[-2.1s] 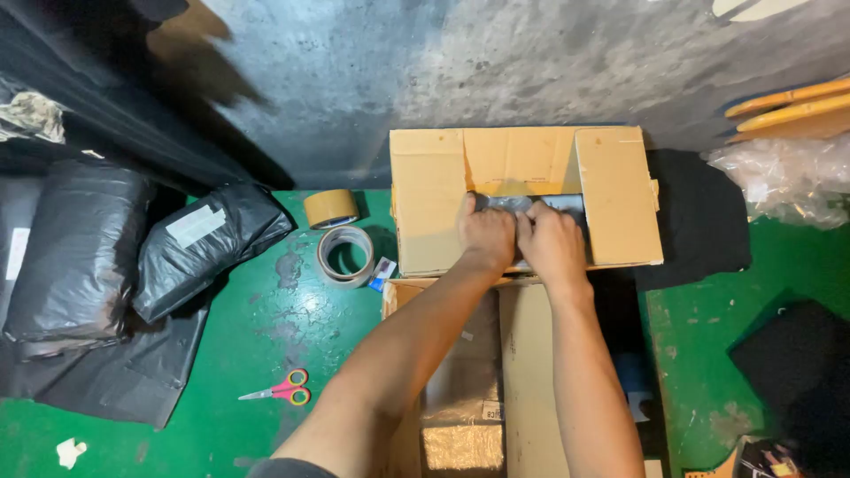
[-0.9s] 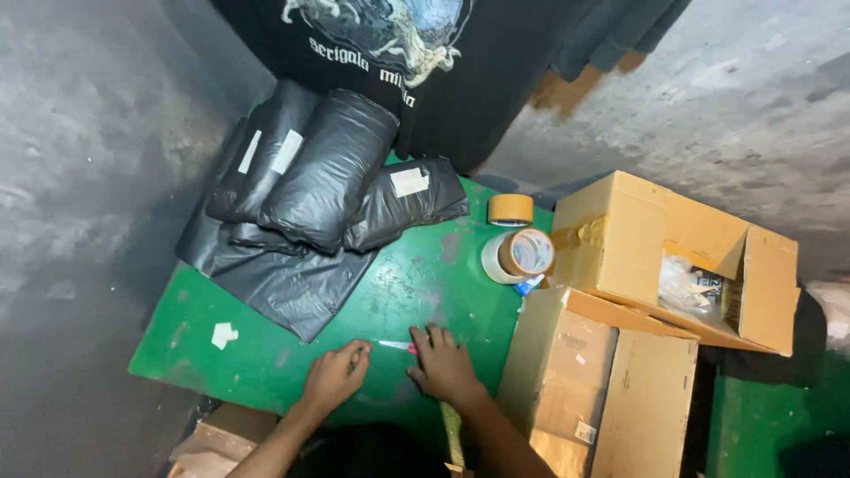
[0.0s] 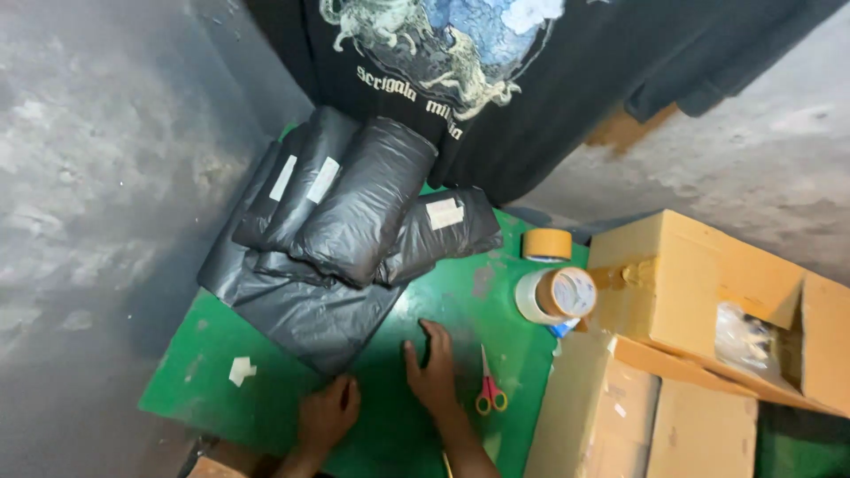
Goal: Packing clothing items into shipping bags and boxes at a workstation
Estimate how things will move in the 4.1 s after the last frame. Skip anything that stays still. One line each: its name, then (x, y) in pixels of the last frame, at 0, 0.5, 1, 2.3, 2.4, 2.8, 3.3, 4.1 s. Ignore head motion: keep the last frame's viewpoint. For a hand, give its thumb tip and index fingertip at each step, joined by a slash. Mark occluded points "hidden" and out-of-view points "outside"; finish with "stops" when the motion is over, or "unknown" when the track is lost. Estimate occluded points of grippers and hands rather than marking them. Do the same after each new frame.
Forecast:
black plastic shipping bag with white tape label: (441, 230) (441, 230) (441, 230) (454, 265) (455, 263) (456, 262) (448, 254) (423, 309)
left hand: (354, 386)/(348, 391) (342, 382)/(349, 386) (357, 389)/(356, 389) (421, 301)/(428, 309) (422, 301)/(428, 312) (418, 299)/(427, 305) (414, 290)/(423, 293) (391, 290)/(372, 266)
right hand: (410, 343)/(422, 322) (428, 266)/(446, 243) (436, 281)/(450, 258) (439, 315)/(454, 292) (438, 314)/(454, 292) (437, 309)/(456, 287) (433, 293)/(445, 271) (433, 321)/(463, 282)

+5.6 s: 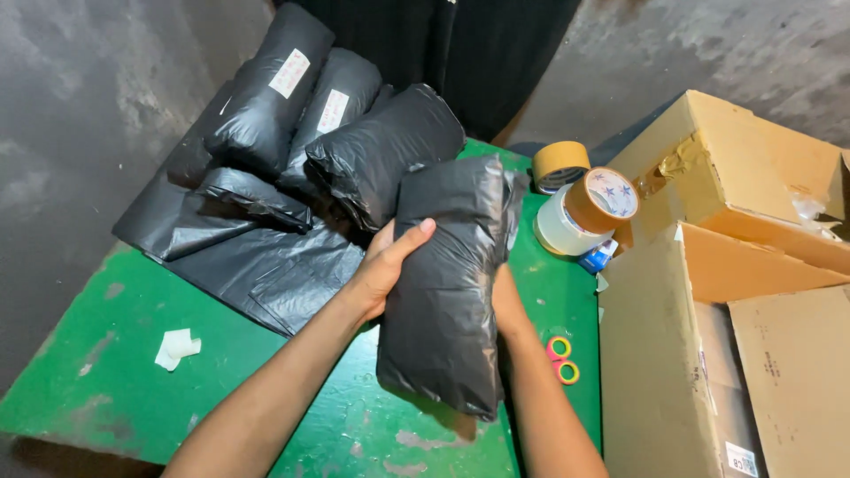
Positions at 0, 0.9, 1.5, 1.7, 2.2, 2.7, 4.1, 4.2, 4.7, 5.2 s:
pink-handled scissors: (560, 356) (542, 365) (537, 363) (518, 360) (502, 349) (485, 336) (475, 372) (475, 373) (474, 360) (488, 336)
black plastic shipping bag with white tape label: (448, 285) (344, 263) (346, 265) (346, 264) (348, 265) (357, 267) (418, 269) (417, 270) (421, 266) (434, 262)
left hand: (435, 220)/(436, 218) (410, 237)/(447, 240) (413, 231)/(450, 242) (409, 230)/(449, 242) (414, 236)/(448, 243) (415, 242)/(450, 239) (382, 198)/(413, 188) (383, 198)/(412, 186) (386, 201)/(413, 194) (401, 208)/(422, 203)
right hand: (496, 235)/(485, 230) (560, 378)/(543, 340) (550, 362)/(553, 347) (530, 361)/(532, 351) (502, 372)/(503, 349) (470, 372)/(447, 331) (499, 414)/(449, 382) (493, 415)/(447, 380) (490, 395)/(471, 383) (478, 365)/(479, 343)

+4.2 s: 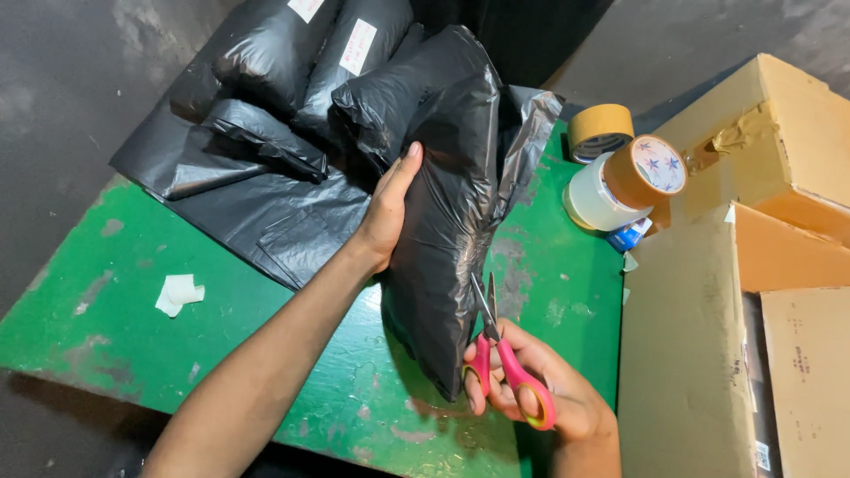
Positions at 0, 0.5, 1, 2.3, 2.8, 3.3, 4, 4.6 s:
pink-handled scissors: (497, 345) (502, 332) (517, 308) (511, 290) (499, 286) (538, 280) (535, 295) (532, 297)
black plastic shipping bag with white tape label: (445, 232) (448, 228) (463, 226) (502, 230) stops
left hand: (416, 148)/(447, 138) (418, 152)/(445, 149) (435, 161)/(455, 159) (494, 256)/(501, 184) (492, 259)/(498, 181) (494, 259)/(501, 182) (498, 243)/(499, 185) (505, 248)/(502, 187)
right hand: (525, 393)/(470, 350) (529, 372)/(498, 356) (508, 338)/(508, 315) (522, 325)/(493, 297) (480, 304)/(497, 282) (580, 288)/(512, 274) (569, 318)/(509, 300) (547, 319)/(514, 302)

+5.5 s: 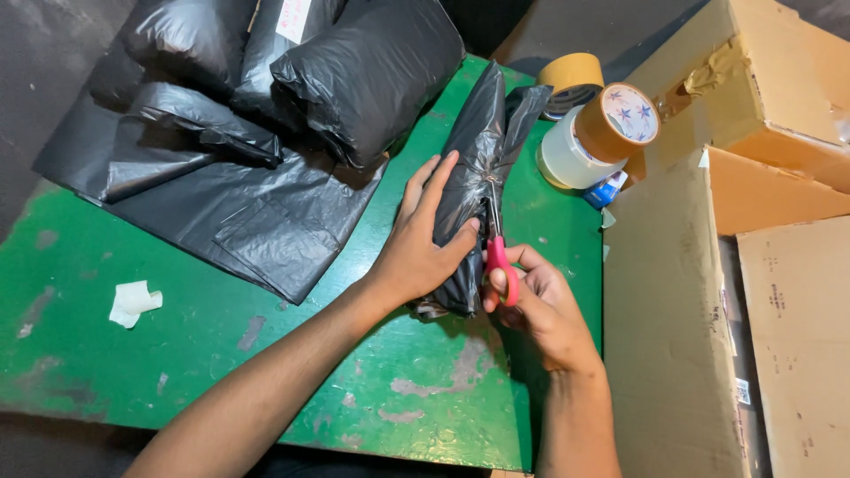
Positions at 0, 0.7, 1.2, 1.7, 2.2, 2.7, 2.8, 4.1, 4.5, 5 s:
pink-handled scissors: (498, 248) (493, 266) (502, 259) (522, 260) (508, 258) (488, 250) (489, 251) (541, 255) (566, 237) (560, 261)
black plastic shipping bag with white tape label: (467, 189) (469, 188) (475, 191) (478, 194) (479, 199) (478, 197) (478, 197) (471, 205) (464, 216) (445, 257)
left hand: (474, 224)/(458, 147) (476, 213)/(477, 197) (483, 204)/(477, 199) (480, 201)/(475, 196) (483, 210)/(480, 204) (482, 209)/(481, 205) (482, 210)/(482, 205) (450, 183)/(448, 179) (403, 144)/(391, 148) (377, 249)/(364, 173)
right hand: (495, 274)/(487, 267) (501, 292)/(478, 285) (511, 279)/(485, 276) (532, 283)/(499, 275) (511, 279)/(495, 279) (468, 277)/(480, 260) (471, 275)/(482, 258) (549, 285)/(518, 253) (542, 260)/(573, 240) (549, 282)/(566, 259)

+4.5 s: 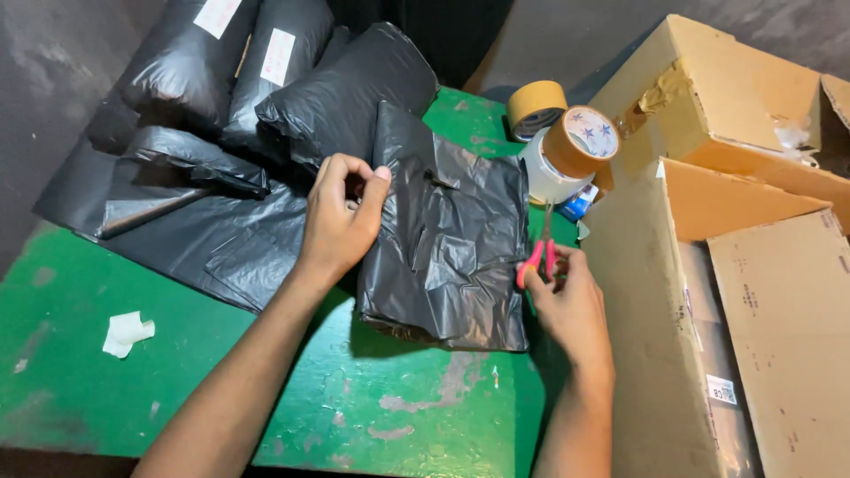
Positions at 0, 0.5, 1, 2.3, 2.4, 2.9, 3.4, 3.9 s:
pink-handled scissors: (542, 251) (540, 276) (549, 290) stops
black plastic shipping bag with white tape label: (441, 236) (426, 276) (394, 325) (379, 258) (375, 272) (382, 254) (383, 233) (375, 232)
black garment in clear plastic sleeve: hidden hidden hidden hidden hidden hidden (422, 292) (383, 300)
left hand: (380, 173)/(370, 177) (360, 271)/(345, 201) (308, 353)/(294, 287) (405, 372)/(381, 377) (431, 390)/(413, 385) (410, 365)/(419, 347) (398, 332)/(382, 281) (346, 359)/(349, 265)
right hand: (521, 274)/(550, 254) (531, 296)/(546, 272) (472, 283)/(492, 273) (470, 373)/(483, 382) (459, 391)/(468, 391) (470, 316)/(484, 276) (456, 320)/(482, 274) (419, 313)/(411, 272)

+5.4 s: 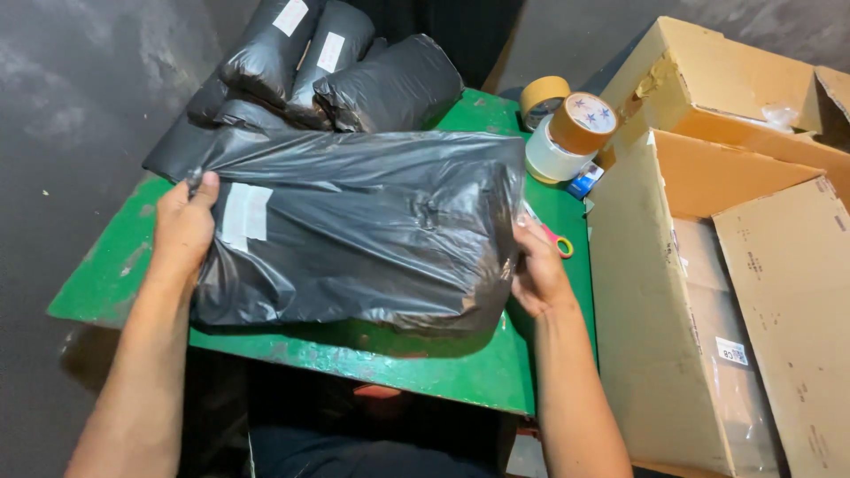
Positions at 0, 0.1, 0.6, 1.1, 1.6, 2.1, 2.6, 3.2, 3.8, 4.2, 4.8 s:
black plastic shipping bag with white tape label: (356, 228) (347, 222) (362, 225) (333, 249) (348, 255) (267, 220) (248, 260) (217, 259) stops
black garment in clear plastic sleeve: (489, 246) (491, 223) (502, 216) (486, 221) (550, 204) (586, 171) (447, 216) (450, 200) (494, 168) (447, 218) (449, 254)
left hand: (208, 173)/(217, 195) (192, 171)/(180, 202) (270, 161)/(236, 119) (440, 160)/(455, 154) (366, 209)/(363, 187) (201, 122)/(210, 123) (258, 166)/(268, 149) (376, 213)/(380, 197) (335, 182)/(359, 166) (374, 218)/(362, 165) (365, 215)/(367, 172)
right hand: (502, 219)/(494, 202) (518, 211)/(511, 195) (524, 221)/(517, 178) (504, 240)/(503, 198) (610, 207)/(599, 188) (651, 173)/(638, 153) (469, 244)/(475, 203) (438, 288)/(435, 234) (577, 195)/(558, 183) (513, 223)/(530, 200) (503, 225)/(509, 210)

